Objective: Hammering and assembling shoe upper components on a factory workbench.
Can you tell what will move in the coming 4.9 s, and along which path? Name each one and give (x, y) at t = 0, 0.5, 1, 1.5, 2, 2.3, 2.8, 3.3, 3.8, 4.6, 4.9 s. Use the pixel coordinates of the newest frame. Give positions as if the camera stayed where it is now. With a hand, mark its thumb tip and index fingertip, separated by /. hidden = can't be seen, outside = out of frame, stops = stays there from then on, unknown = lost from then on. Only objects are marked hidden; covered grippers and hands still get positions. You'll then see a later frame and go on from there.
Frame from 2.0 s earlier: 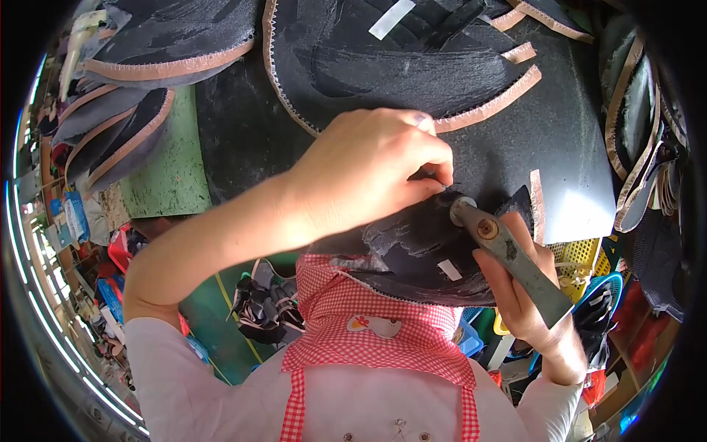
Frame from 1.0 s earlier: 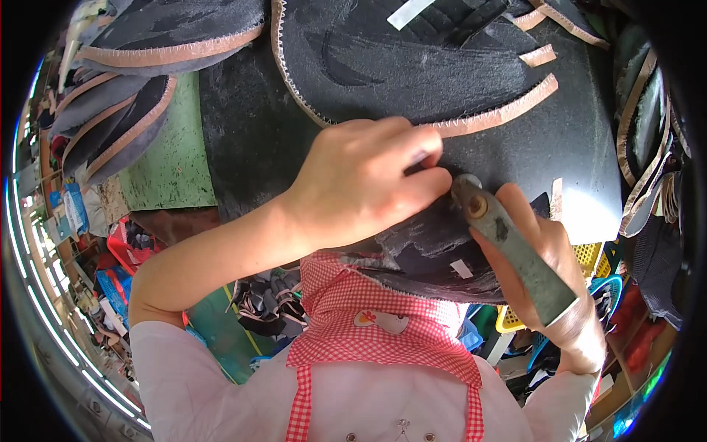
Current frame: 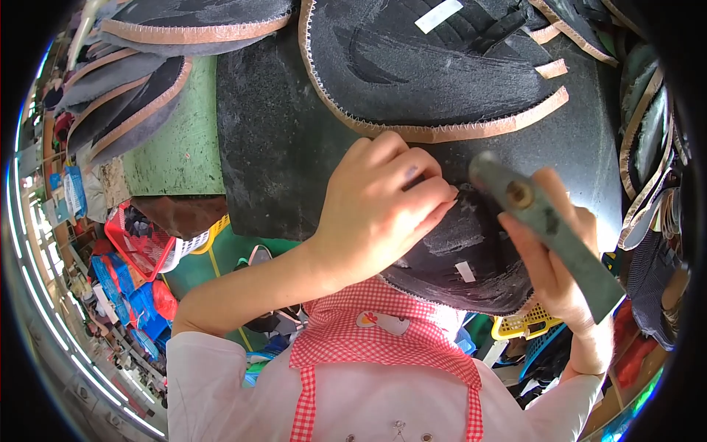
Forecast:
metal cobbler's hammer: (546, 221) (524, 218) (521, 231) (497, 242) (523, 208) (507, 211) (532, 212) (553, 262) (524, 247) (552, 218) (516, 230)
black shoe upper with tan trim: (457, 252) (457, 255) (456, 257) (452, 260) (453, 259) (452, 259) (438, 257) (427, 266) stops
left hand: (439, 202)/(438, 197) (428, 206)/(432, 191) (428, 213)/(441, 202) (416, 221)/(424, 208) (411, 224)/(418, 223) (400, 227)/(406, 226) (424, 199)/(422, 185) (451, 183)/(465, 173) (440, 200)/(457, 194) (437, 199)/(442, 190) (441, 206)/(450, 195)
right hand: (504, 219)/(505, 193) (495, 238)/(498, 190) (495, 229)/(497, 214) (483, 254)/(480, 223) (489, 232)/(489, 202) (478, 230)/(487, 215) (499, 228)/(508, 168) (526, 261)/(526, 240) (506, 258)/(509, 228) (510, 230)/(523, 176) (494, 234)/(490, 197)

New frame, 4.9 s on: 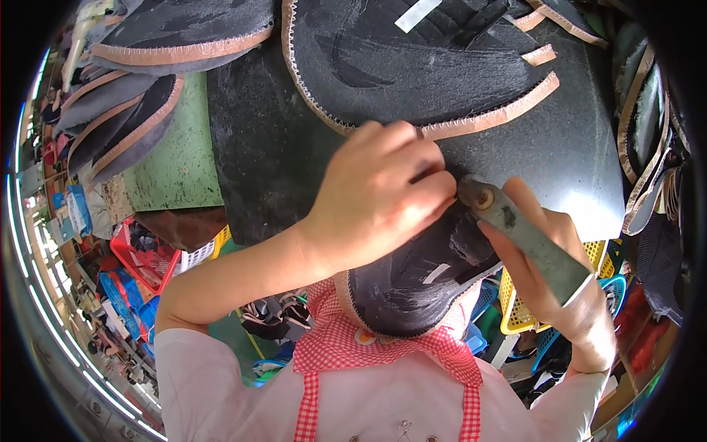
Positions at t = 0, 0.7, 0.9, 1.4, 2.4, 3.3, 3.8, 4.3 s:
metal cobbler's hammer: (513, 223) (537, 233) (534, 243) (531, 247) (528, 214) (530, 205) (602, 136) (625, 137)
black shoe upper with tan trim: (420, 267) (424, 271) (425, 271) (424, 270) (429, 271) (434, 273) outside outside
left hand: (436, 204)/(444, 192) (442, 197)/(444, 184) (448, 196)/(447, 185) (450, 192)/(442, 190) (438, 206)/(450, 197) (448, 232)/(455, 182) unknown
right hand: (490, 229)/(484, 192) (505, 244)/(517, 228) (506, 250)/(514, 231) (505, 248)/(513, 234) (510, 221)/(518, 194) (510, 218)/(519, 200) (602, 152)/(613, 140) (552, 34)/outside

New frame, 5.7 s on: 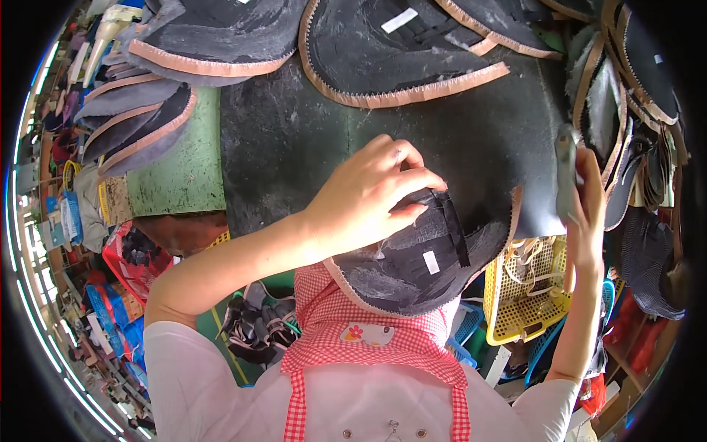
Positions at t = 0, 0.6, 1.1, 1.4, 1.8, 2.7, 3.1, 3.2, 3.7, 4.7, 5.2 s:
metal cobbler's hammer: (567, 171) (483, 259) (479, 260) (481, 261) (477, 263) (477, 223) (485, 211) (492, 204) (476, 215) (491, 191) (467, 209)
left hand: (409, 205)/(436, 178) (406, 212)/(430, 187) (419, 194)/(428, 181) (420, 208)/(427, 196) (425, 188)/(428, 178) (410, 190)/(419, 180) (404, 195)/(408, 184) (405, 199)/(410, 189) (403, 201)/(411, 191) (406, 208)/(408, 198) (401, 209)/(403, 196)
right hand: (553, 170)/(557, 156) (461, 265)/(470, 248) (459, 263)/(466, 246) (458, 262)/(466, 244) (455, 263)/(465, 246) (461, 238)/(462, 204) (463, 237)/(462, 201) (468, 223)/(472, 194) (459, 233)/(458, 202) (466, 212)/(465, 182) (457, 227)/(458, 201)

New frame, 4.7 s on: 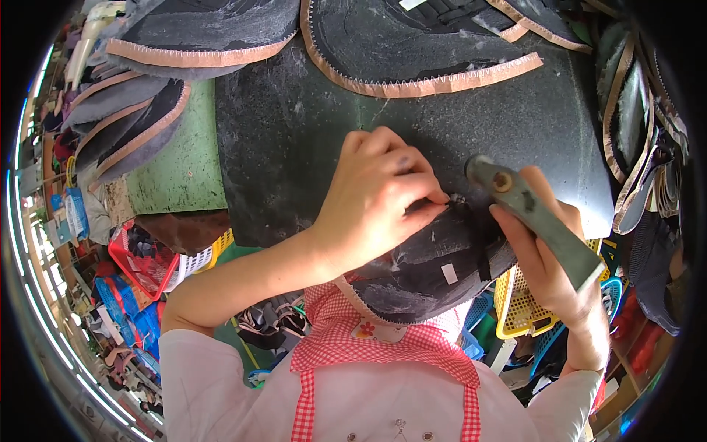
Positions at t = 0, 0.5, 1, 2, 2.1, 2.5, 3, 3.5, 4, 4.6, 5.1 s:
metal cobbler's hammer: (529, 207) (499, 221) (523, 215) (507, 204) (527, 200) (524, 235) (563, 177) (527, 219) (533, 217) (526, 194) (492, 194)
black shoe upper with tan trim: (429, 260) (429, 263) (433, 264) (431, 264) (430, 262) (423, 246) (423, 239) (422, 248) (420, 247) (415, 241) (415, 242)
left hand: (431, 210)/(434, 200) (426, 211)/(429, 199) (430, 217)/(437, 208) (415, 223)/(424, 203) (416, 217)/(426, 202) (444, 188)/(454, 175) (436, 194)/(448, 179) (440, 204)/(456, 196) (421, 198)/(431, 193) (398, 190)/(415, 185) (399, 192)/(399, 179)
right hand: (497, 224)/(500, 191) (486, 237)/(489, 209) (496, 231)/(498, 214) (483, 223)/(496, 205) (500, 218)/(518, 202) (499, 251)/(506, 233) (536, 195)/(538, 165) (514, 226)/(524, 207) (485, 238)/(489, 213) (481, 225)/(479, 184) (465, 217)/(464, 187)

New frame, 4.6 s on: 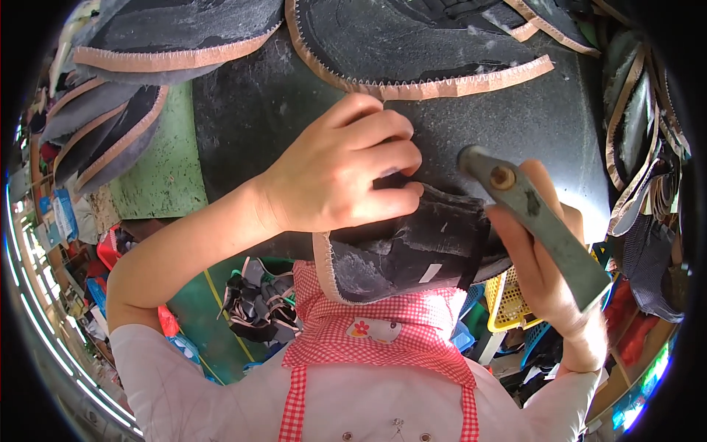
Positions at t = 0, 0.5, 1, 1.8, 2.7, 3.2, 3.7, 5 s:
metal cobbler's hammer: (529, 208) (494, 205) (487, 218) (485, 205) (487, 203) (576, 145) (580, 141) hidden
black shoe upper with tan trim: (411, 250) (411, 250) (406, 259) (423, 256) (429, 259) (422, 294) (207, 7) (179, 6)
left hand: (394, 195)/(412, 191) (394, 196)/(396, 185) (398, 198)/(399, 186) (408, 207)/(404, 207) (422, 218)/(405, 188) (425, 237)/(433, 211) (102, 11)/(103, 5) unknown
right hand: (481, 237)/(481, 194) (464, 228)/(464, 197) (463, 224)/(460, 203) (464, 205)/(470, 190) (472, 215)/(473, 195) (567, 160)/(577, 147) (597, 143)/(608, 132) unknown

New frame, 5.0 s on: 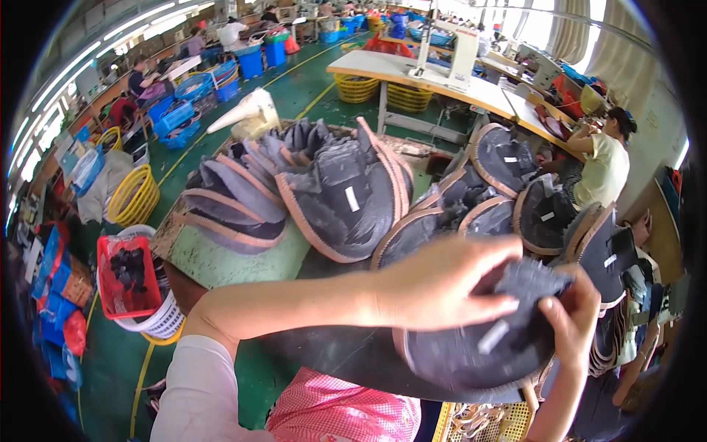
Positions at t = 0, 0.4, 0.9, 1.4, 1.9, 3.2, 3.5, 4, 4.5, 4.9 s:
metal cobbler's hammer: hidden (506, 351) (512, 358) (450, 396) (450, 392) (457, 372) (458, 373) (445, 393) (441, 399) (448, 380)
black shoe upper with tan trim: (486, 329) (405, 399) (401, 394) (400, 391) (400, 391) (399, 394) (399, 394) (400, 393) stops
left hand: (499, 316)/(500, 275) (406, 375)/(418, 366) (395, 364)/(411, 352) (390, 368)/(408, 359) (393, 366)/(404, 353) (396, 369)/(413, 364) (390, 372)/(411, 367) (390, 370)/(412, 356) (402, 366)/(406, 362) (396, 368)/(405, 367)
right hand: (518, 302)/(533, 279) (508, 352)/(516, 336) (501, 361)/(507, 352) (430, 401)/(436, 392) (428, 396)/(436, 388) (422, 382)/(429, 375) (428, 376)/(426, 377) (422, 396)/(432, 387) (418, 402)/(428, 394) (436, 382)/(442, 373)

